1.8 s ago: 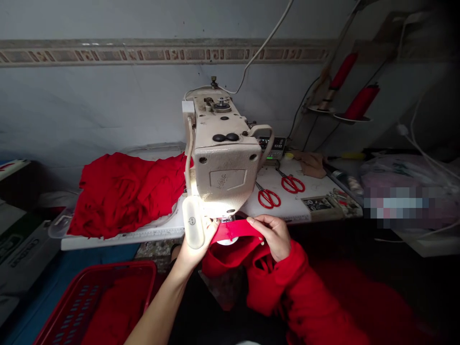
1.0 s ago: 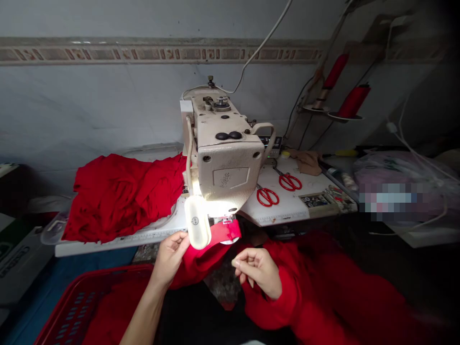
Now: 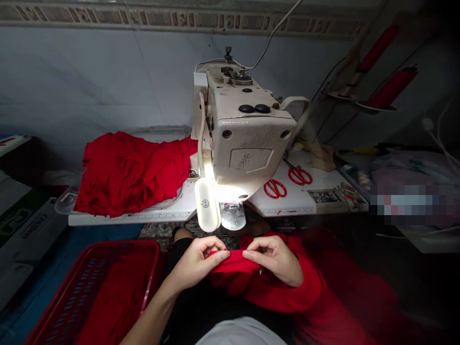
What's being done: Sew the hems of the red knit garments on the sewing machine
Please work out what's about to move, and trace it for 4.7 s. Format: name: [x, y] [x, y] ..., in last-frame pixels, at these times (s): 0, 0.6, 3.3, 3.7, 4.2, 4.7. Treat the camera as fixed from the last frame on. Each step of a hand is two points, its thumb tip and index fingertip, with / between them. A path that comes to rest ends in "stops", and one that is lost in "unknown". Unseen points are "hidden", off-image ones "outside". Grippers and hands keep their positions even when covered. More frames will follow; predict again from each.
red knit garment: [236, 270] [234, 251] hidden hidden hidden hidden
red knit garment: hidden hidden [172, 247] [215, 281] [237, 267] [232, 264]
left hand: [228, 252]/[227, 257] [222, 228]/[225, 234] [209, 269]/[210, 271] [225, 274]/[225, 278] [230, 269]/[223, 278] [223, 250]/[224, 244]
right hand: [243, 252]/[246, 259] [248, 226]/[249, 234] unknown

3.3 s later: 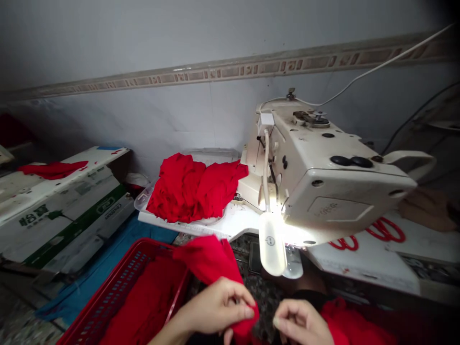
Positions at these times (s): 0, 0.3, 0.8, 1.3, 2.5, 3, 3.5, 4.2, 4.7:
red knit garment: [217, 270] [258, 335] [291, 331] [284, 322] [295, 287] [277, 284] [281, 289] [287, 339] [287, 313]
left hand: [256, 316]/[255, 319] [273, 331]/[272, 337] [281, 328]/[269, 336] [273, 297]/[273, 290] [275, 241]/[270, 249] [250, 254]/[249, 254] [274, 288]/[270, 296] [289, 322]/[278, 330] [270, 281]/[278, 288]

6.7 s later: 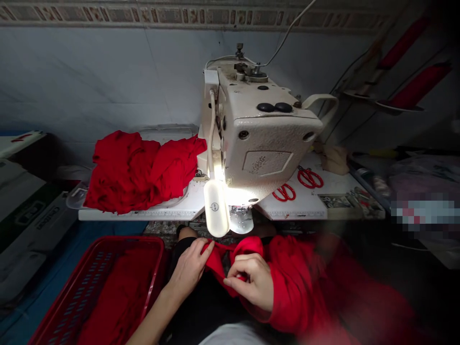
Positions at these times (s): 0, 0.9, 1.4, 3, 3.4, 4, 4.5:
red knit garment: [223, 264] [253, 256] [235, 276] [247, 232] [232, 232] [239, 250] [244, 285]
left hand: [202, 257]/[215, 242] [213, 254]/[213, 259] [234, 258]/[230, 265] unknown
right hand: [226, 278]/[231, 283] [287, 226]/[288, 234] [241, 258]/[244, 265] [263, 209]/[262, 218] [264, 225]/[261, 227] [240, 255]/[236, 250] [243, 285]/[245, 287]

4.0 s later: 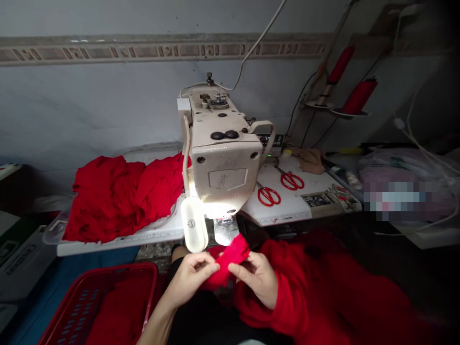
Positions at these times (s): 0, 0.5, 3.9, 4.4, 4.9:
red knit garment: [229, 263] [236, 300] hidden hidden hidden
red knit garment: hidden hidden hidden [195, 289] [215, 269]
left hand: [217, 263]/[214, 272] [238, 293]/[231, 297] [136, 203]/[135, 205] [192, 266]/[192, 265] [194, 256]/[195, 250]
right hand: [228, 268]/[225, 263] [235, 300]/[239, 302] unknown

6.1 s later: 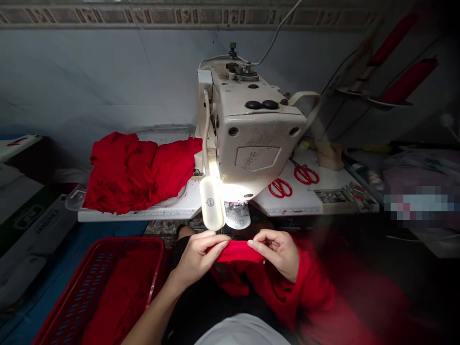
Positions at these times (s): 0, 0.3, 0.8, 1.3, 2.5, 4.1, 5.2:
red knit garment: [237, 261] [237, 251] [243, 237] [239, 234] [246, 284] [244, 229] [227, 259]
left hand: [226, 244]/[233, 243] [226, 227]/[229, 233] unknown
right hand: [248, 242]/[252, 250] [251, 225]/[252, 232] [258, 206]/[258, 214] [259, 214]/[258, 214] [245, 290]/[249, 285] [260, 205]/[258, 214] [234, 256]/[237, 262]

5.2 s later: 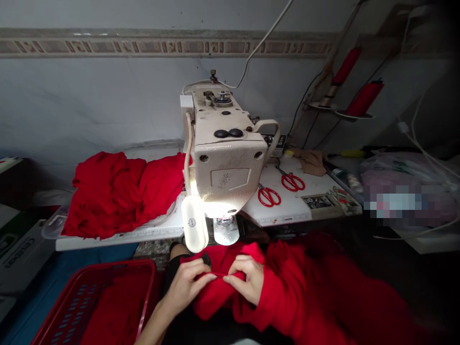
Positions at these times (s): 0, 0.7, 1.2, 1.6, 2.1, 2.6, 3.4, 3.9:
red knit garment: [219, 278] [223, 275] [218, 278] [225, 288] [234, 297] [228, 275] [233, 259] [235, 243]
left hand: [213, 274]/[212, 279] [193, 261]/[198, 256] [214, 284]/[221, 275] [213, 287]/[220, 285] [237, 306]/[234, 307] [212, 256]/[216, 251] [214, 234]/[213, 241] [217, 217]/[216, 223]
right hand: [226, 274]/[229, 281] [242, 272]/[242, 264] [224, 292]/[224, 281] [223, 292]/[229, 277] [230, 310]/[233, 308] [241, 252]/[242, 262] [249, 229]/[251, 240] [254, 216]/[253, 223]

